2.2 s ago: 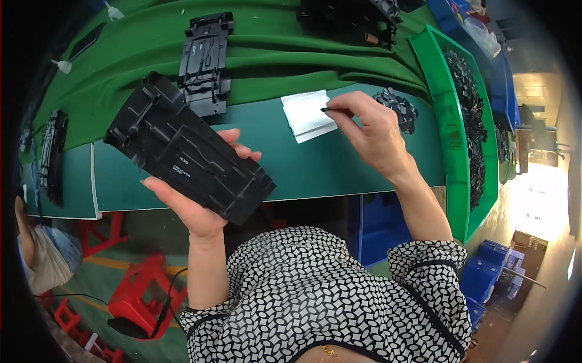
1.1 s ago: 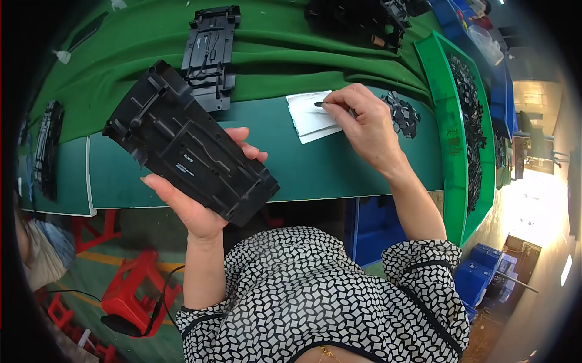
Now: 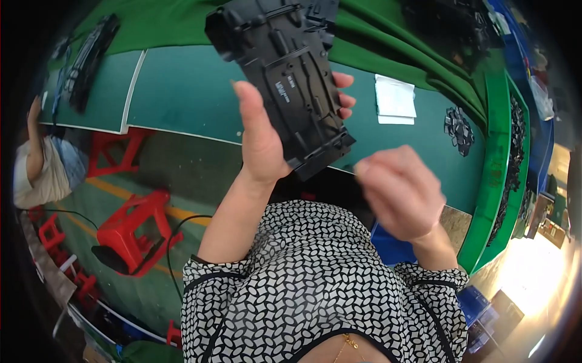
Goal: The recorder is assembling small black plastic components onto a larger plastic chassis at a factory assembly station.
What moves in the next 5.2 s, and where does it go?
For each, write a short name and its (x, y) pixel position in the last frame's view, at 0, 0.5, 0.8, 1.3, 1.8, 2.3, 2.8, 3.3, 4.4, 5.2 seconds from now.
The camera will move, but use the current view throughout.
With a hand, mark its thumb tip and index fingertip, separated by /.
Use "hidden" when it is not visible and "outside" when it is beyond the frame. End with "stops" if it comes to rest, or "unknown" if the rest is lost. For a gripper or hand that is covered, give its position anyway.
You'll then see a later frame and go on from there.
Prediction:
black plastic chassis: (289, 80) (298, 81) (305, 81) (309, 82) (312, 84) (297, 87) (294, 88) (290, 82) outside outside
small black plastic tab: (362, 129) (321, 171) (319, 168) (315, 167) (313, 167) (298, 175) (303, 171) (297, 169) hidden hidden
left hand: (218, 88)/(323, 62) (228, 91)/(332, 67) (242, 90)/(336, 74) (247, 99)/(336, 70) (245, 102)/(337, 69) (228, 114)/(330, 69) (227, 121)/(334, 75) (236, 115)/(332, 67) outside (89, 62)/(97, 57)
right hand: (370, 177)/(365, 164) (325, 184)/(321, 178) (326, 183)/(322, 176) (327, 182)/(321, 175) (326, 183)/(317, 172) (331, 189)/(324, 188) (311, 175)/(307, 188) (311, 170)/(305, 183) (409, 165)/(402, 164) (407, 168)/(401, 165)

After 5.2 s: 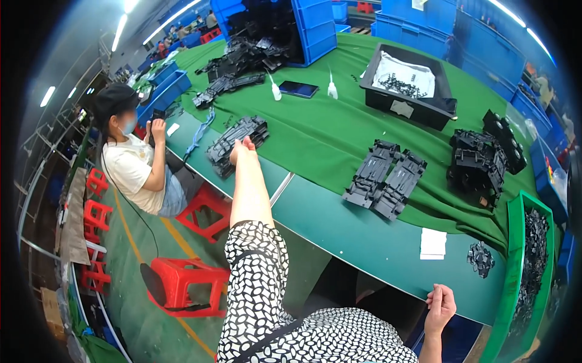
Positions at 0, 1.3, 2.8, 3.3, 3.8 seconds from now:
black plastic chassis: (237, 143) (370, 218) (392, 246) (390, 236) (391, 234)
small black plastic tab: hidden hidden (473, 265) (471, 270) (463, 271)
left hand: (234, 140)/(240, 141) (341, 219)/(355, 212) (366, 255)/(391, 242) (366, 236)/(389, 225) (368, 235)/(391, 225)
right hand: (438, 289)/(434, 288) (423, 300)/(429, 285) (477, 270)/(479, 266) (474, 273)/(474, 270) (467, 275)/(466, 267)

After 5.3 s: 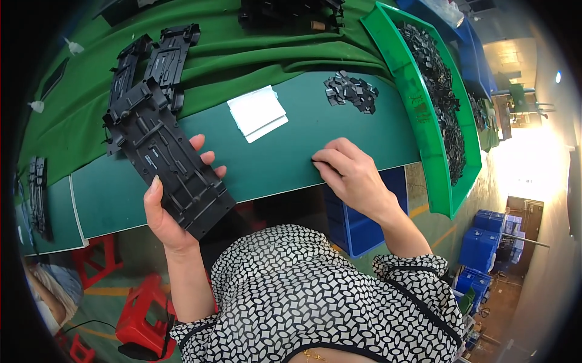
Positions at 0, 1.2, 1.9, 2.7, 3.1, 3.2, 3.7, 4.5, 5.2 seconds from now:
small black plastic tab: (314, 161) (302, 146) (304, 147) (294, 146) (282, 130) (276, 119) (254, 106) stops
right hand: (322, 163)/(321, 155) (311, 151)/(310, 145) (311, 149)/(306, 139) (303, 149)/(297, 142) (292, 130)/(286, 124) (287, 119)/(280, 112) (267, 104)/(263, 99) (265, 101)/(265, 96) (266, 106)/(266, 97)

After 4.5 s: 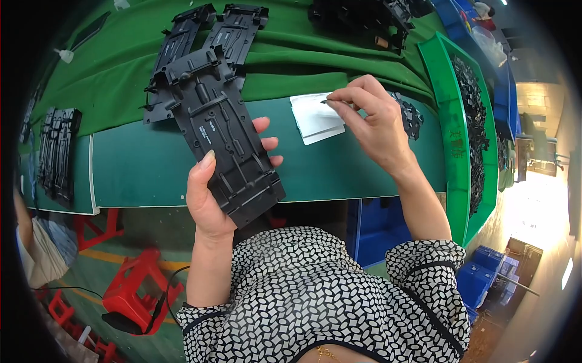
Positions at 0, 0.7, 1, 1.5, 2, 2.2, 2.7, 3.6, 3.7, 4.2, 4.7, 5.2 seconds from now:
black plastic chassis: (220, 136) (221, 135) (222, 137) (222, 131) (219, 137) (220, 136) (214, 138) (211, 146) (209, 144) (203, 144) (201, 155) (203, 148)
small black plastic tab: (325, 102) (319, 105) (319, 109) (298, 181) (285, 184) (284, 183) (284, 188) (279, 193) (278, 192) (287, 193) (281, 189) (283, 189)
left hand: (203, 151)/(247, 117) (204, 152)/(253, 118) (202, 153)/(249, 118) (175, 149)/(247, 109) (172, 168)/(249, 112) (174, 168)/(250, 112) (182, 192)/(253, 123) (188, 210)/(258, 133) (177, 206)/(252, 130) (167, 217)/(234, 132) stops
right hand: (335, 107)/(335, 101) (329, 111)/(330, 102) (329, 114)/(332, 105) (322, 185)/(311, 179) (306, 192)/(300, 188) (304, 191)/(299, 188) (301, 198)/(297, 197) (297, 206)/(292, 199) (301, 208)/(292, 198) (300, 201)/(294, 209) (281, 201)/(281, 214) (286, 198)/(284, 210)

